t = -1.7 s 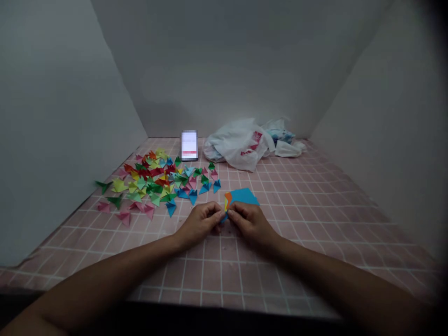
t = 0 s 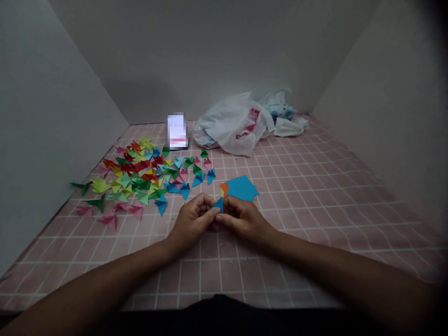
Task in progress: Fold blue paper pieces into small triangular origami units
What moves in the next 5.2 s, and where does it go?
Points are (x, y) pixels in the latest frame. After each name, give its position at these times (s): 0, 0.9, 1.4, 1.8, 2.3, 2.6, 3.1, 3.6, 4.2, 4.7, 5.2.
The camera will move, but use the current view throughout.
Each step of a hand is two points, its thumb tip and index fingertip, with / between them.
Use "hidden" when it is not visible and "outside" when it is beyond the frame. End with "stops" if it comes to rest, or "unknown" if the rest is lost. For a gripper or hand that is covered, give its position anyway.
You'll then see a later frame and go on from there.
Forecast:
small folded blue origami paper: (218, 205) (217, 213) (218, 208) (218, 204) (218, 205) (216, 203) (216, 203) (217, 204) (219, 206) (219, 207) (216, 219)
right hand: (214, 214)/(227, 218) (220, 215)/(227, 225) (222, 211)/(226, 220) (224, 210)/(222, 209) (224, 209)/(222, 210) (225, 209)/(221, 210) (223, 209)/(219, 209) (224, 207)/(218, 211) (219, 211)/(219, 211) (222, 209)/(223, 217) (220, 216)/(226, 224)

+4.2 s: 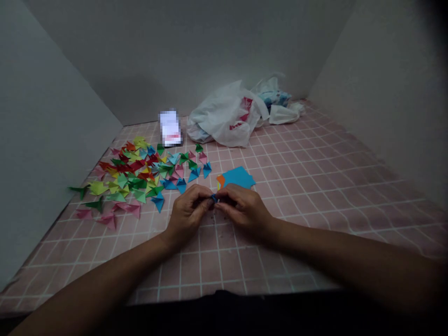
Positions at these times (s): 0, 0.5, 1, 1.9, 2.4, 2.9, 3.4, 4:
small folded blue origami paper: (214, 198) (215, 199) (212, 211) (213, 196) (215, 199) (214, 202) (217, 201) (213, 196)
right hand: (215, 203)/(215, 203) (218, 201)/(220, 209) (216, 208)/(223, 215) (221, 197)/(221, 203) (218, 199)/(219, 203) (219, 201)/(221, 207) (222, 198)/(220, 202) (217, 203)/(215, 210)

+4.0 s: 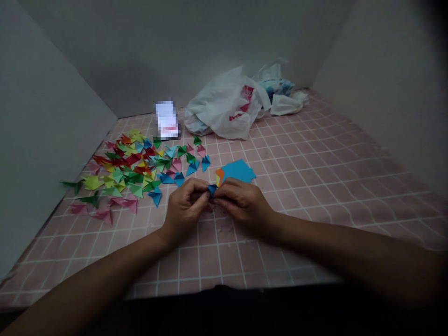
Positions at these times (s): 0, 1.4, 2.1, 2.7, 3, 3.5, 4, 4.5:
right hand: (216, 197)/(214, 205) (217, 196)/(219, 200) (214, 195)/(218, 195) (214, 193)/(219, 194) (213, 194)/(219, 194) (213, 195)/(219, 195) (224, 188)/(228, 188) (224, 192)/(225, 187)

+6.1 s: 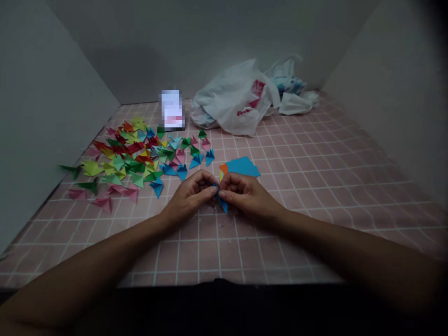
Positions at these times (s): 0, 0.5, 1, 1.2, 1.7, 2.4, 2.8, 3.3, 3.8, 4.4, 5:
small folded blue origami paper: (221, 198) (222, 198) (222, 198) (219, 195) (217, 188) (218, 189) (216, 187) (217, 186) (217, 187) (221, 184) (220, 189)
left hand: (219, 189)/(216, 186) (220, 189)/(215, 185) (220, 189)/(216, 187) (218, 187)/(215, 186) (215, 185)/(207, 184) (217, 188)/(209, 189) (215, 186)/(206, 186) (215, 185)/(205, 184) (214, 191)/(206, 183) (221, 189)/(211, 182) (224, 193)/(217, 184)
right hand: (215, 193)/(224, 193) (216, 192)/(224, 192) (216, 194)/(223, 192) (216, 195)/(223, 191) (221, 195)/(223, 189) (218, 193)/(221, 191) (216, 191)/(222, 189) (225, 188)/(224, 183) (226, 188)/(225, 182) (219, 190)/(223, 178) (219, 193)/(223, 181)

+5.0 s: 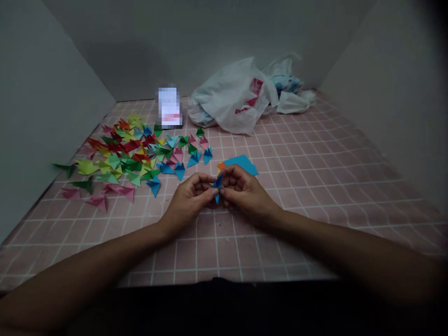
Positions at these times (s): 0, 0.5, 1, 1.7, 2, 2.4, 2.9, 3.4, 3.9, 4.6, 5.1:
small folded blue origami paper: (218, 188) (218, 189) (217, 190) (218, 190) (218, 190) (218, 193) (217, 193) (218, 196) (217, 197) stops
left hand: (222, 191)/(215, 183) (224, 190)/(215, 188) (223, 188)/(215, 188) (223, 190)/(215, 186) (220, 188)/(214, 188) (219, 187)/(214, 189) stops
right hand: (217, 192)/(221, 179) (217, 190)/(221, 182) (216, 188)/(222, 184) (218, 188)/(221, 183) (217, 187)/(221, 184) (218, 188)/(221, 185) (218, 187)/(220, 186) (218, 189)/(221, 189) (217, 188)/(222, 193) stops

